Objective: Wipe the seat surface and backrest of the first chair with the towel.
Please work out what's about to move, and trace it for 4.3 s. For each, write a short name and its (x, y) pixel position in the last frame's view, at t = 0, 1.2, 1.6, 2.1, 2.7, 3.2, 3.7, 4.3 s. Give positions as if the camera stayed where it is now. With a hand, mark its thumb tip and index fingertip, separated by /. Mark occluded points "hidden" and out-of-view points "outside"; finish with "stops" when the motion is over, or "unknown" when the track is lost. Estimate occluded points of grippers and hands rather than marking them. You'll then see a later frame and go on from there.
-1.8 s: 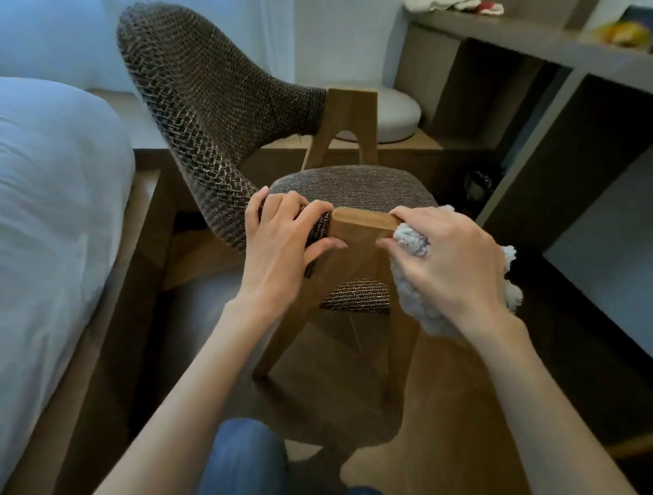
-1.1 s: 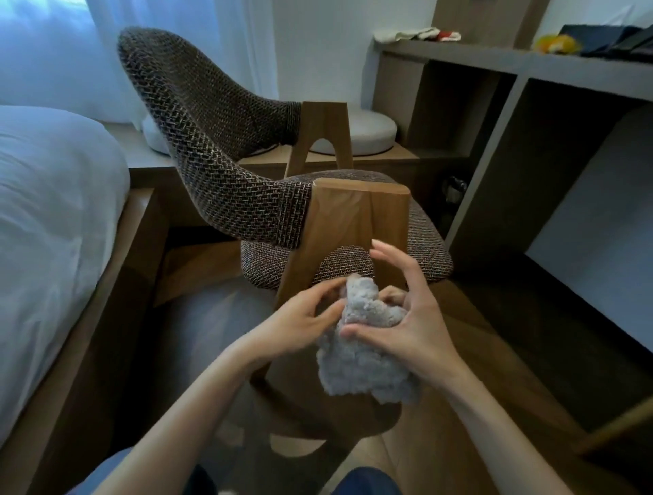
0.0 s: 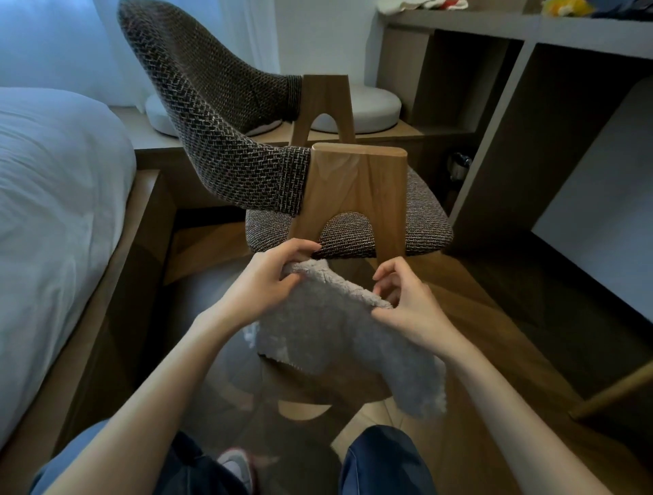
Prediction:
gray fluffy towel: (342, 327) (373, 292) (356, 314) (334, 319) (354, 308) (344, 302) (419, 232) (375, 171)
left hand: (302, 274)/(319, 248) (335, 267)/(343, 261) (301, 262)/(287, 252) (276, 291)/(277, 269) (293, 272)/(295, 280) (330, 279)/(344, 282) (323, 224)/(330, 200) (311, 202)/(318, 146)
right hand: (367, 310)/(372, 283) (419, 252)/(411, 248) (408, 310)/(435, 275) (394, 317)/(399, 290) (422, 260)/(421, 265) (340, 279)/(335, 271) (430, 219)/(439, 206) (357, 182)/(378, 157)

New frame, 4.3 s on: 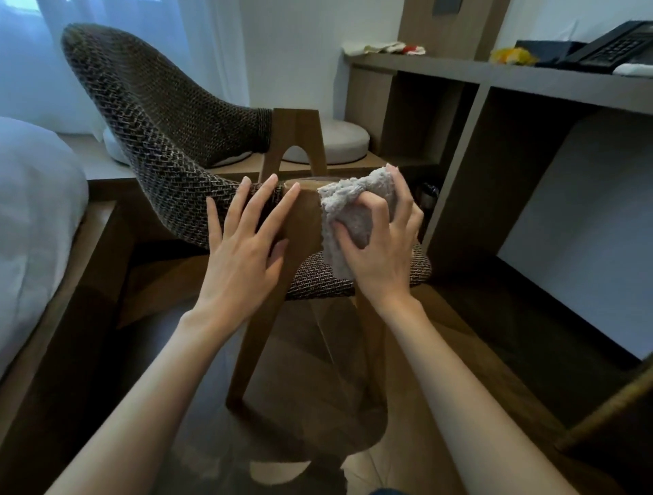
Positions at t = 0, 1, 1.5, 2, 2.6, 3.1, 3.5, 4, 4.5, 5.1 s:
gray fluffy towel: (352, 209) (373, 304) (373, 338) (372, 378) (332, 207) (284, 221) (269, 280) (276, 273) (276, 279) (255, 346)
woven fabric chair with wooden legs: (263, 189) (279, 225) (285, 233) (290, 252) (251, 233) stops
left hand: (284, 243)/(291, 184) (282, 305)/(261, 285) (281, 297)/(259, 284) (285, 300)/(254, 285) (262, 287)/(261, 256) (247, 274)/(245, 247) (254, 282)/(258, 270) (251, 275)/(236, 265) (267, 295)/(249, 269) (245, 356)/(239, 335)
right hand: (333, 221)/(355, 195) (349, 312)/(377, 299) (355, 337)/(385, 329) (366, 373)/(400, 367) (318, 213)/(337, 183) (292, 223)/(286, 199) (295, 282)/(283, 268) (295, 282)/(316, 268) (288, 295)/(305, 275) (267, 356)/(270, 347)

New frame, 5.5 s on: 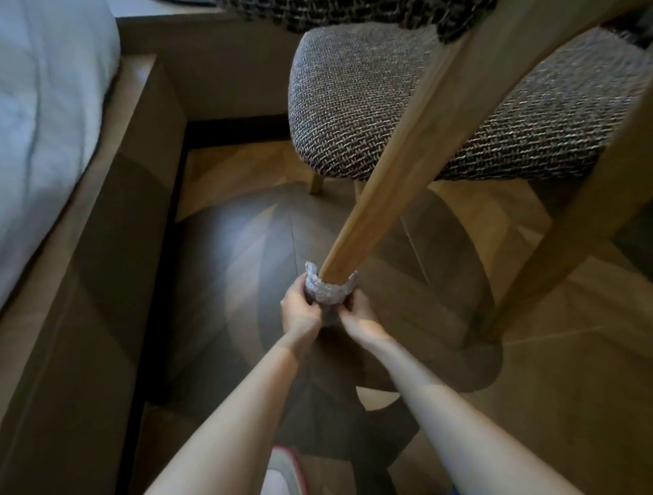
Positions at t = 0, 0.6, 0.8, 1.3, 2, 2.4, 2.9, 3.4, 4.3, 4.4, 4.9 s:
gray fluffy towel: (329, 291) (390, 207) (469, 114) hidden hidden (620, 127) hidden outside outside outside hidden
woven fabric chair with wooden legs: (434, 102) (434, 102) (434, 102) (434, 102) (434, 102) (434, 102) (434, 102) outside (414, 3) (409, 11) (396, 21)
left hand: (319, 301)/(316, 275) (377, 225)/(345, 193) (447, 127)/(394, 84) unknown
right hand: (337, 304)/(335, 288) (403, 225)/(398, 226) (490, 148)/(466, 167) unknown

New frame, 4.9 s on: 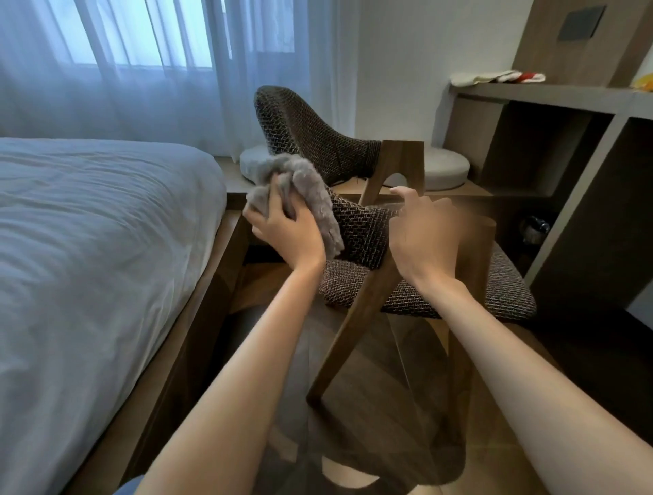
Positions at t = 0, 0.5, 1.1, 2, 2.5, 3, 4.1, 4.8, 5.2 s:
gray fluffy towel: (300, 192) (306, 181) (257, 191) (256, 167) (300, 225) (330, 259) (375, 271) (350, 209) outside
woven fabric chair with wooden legs: (372, 233) (369, 226) (368, 227) (367, 229) (368, 229) (370, 227) (423, 246) (405, 217) (394, 187)
left hand: (296, 189)/(282, 178) (306, 193)/(299, 173) (266, 166)/(253, 165) (259, 129)/(253, 143) (308, 204)/(298, 202) (358, 264)/(333, 230) (391, 251)/(358, 216) (372, 180)/(339, 165) outside
right hand: (399, 212)/(398, 189) (395, 215)/(395, 194) (393, 218)/(395, 195) (384, 224)/(393, 199) (391, 221)/(390, 205) (391, 219)/(399, 205) (495, 200)/(489, 216) (473, 203)/(473, 204) outside

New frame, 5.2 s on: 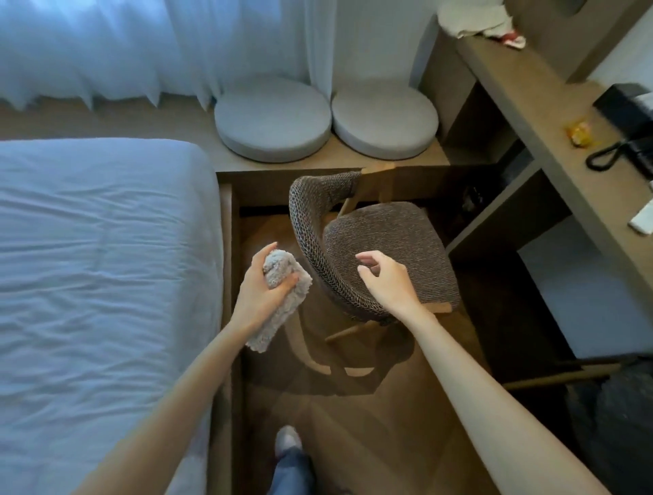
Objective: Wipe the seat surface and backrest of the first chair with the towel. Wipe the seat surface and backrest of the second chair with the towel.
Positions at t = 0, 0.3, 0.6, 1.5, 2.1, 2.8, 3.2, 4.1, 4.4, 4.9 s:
gray fluffy towel: (283, 291) (259, 212) (272, 154) (353, 136) (314, 169) (320, 169) (348, 174) (258, 199) (255, 212) (290, 222)
woven fabric chair with wooden legs: (362, 245) (362, 245) (362, 245) (362, 245) (337, 231) (342, 216) (361, 218) (324, 206) stops
left hand: (298, 273)/(278, 240) (275, 197)/(258, 164) (287, 144)/(276, 118) (361, 136)/(376, 124) (318, 171)/(329, 161) (314, 186)/(329, 168) (343, 191)/(360, 170) (259, 187)/(286, 164) (277, 178)/(279, 175) (299, 198)/(299, 194)
right hand: (360, 263)/(356, 255) (335, 221)/(331, 213) (327, 182)/(325, 177) (345, 164)/(353, 165) (313, 190)/(322, 197) (317, 200)/(332, 202) (347, 207)/(364, 207) (271, 208)/(271, 207) (268, 202)/(273, 204) (303, 242)/(293, 244)

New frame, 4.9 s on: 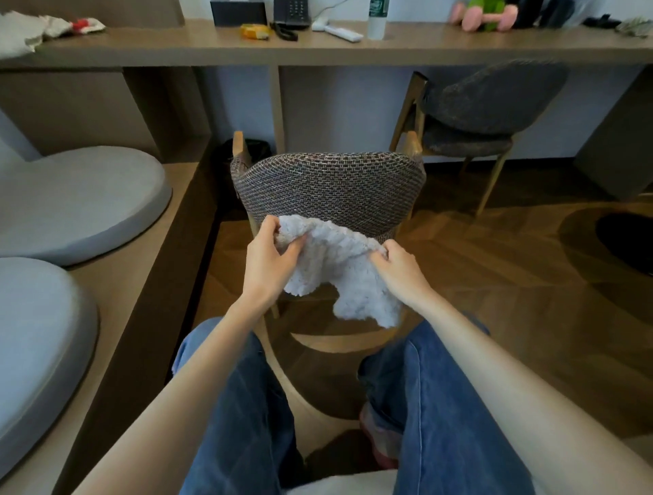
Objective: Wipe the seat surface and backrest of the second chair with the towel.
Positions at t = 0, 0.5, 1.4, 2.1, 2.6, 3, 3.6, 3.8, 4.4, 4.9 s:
gray fluffy towel: (337, 265) (371, 246) (384, 205) (415, 188) (418, 200) (411, 208) (414, 199) (403, 221) (407, 196) (415, 180)
woven fabric chair with wooden legs: (329, 202) (329, 202) (350, 182) (366, 180) (368, 182) (367, 179) (360, 180) stops
left hand: (303, 235)/(291, 235) (324, 269)/(354, 239) (361, 180)/(383, 153) (391, 176)/(408, 153) (394, 174)/(409, 153) (392, 174)/(410, 155) (384, 176)/(410, 153) (386, 175)/(412, 154) (379, 177)/(407, 153) (365, 178)/(384, 150)
right hand: (374, 251)/(380, 263) (383, 234)/(384, 230) (385, 210)/(401, 189) (425, 182)/(423, 179) (427, 182)/(425, 183) (426, 191)/(418, 192) (426, 183)/(422, 185) (418, 206)/(412, 208) (421, 184)/(420, 186) (421, 170)/(424, 169)

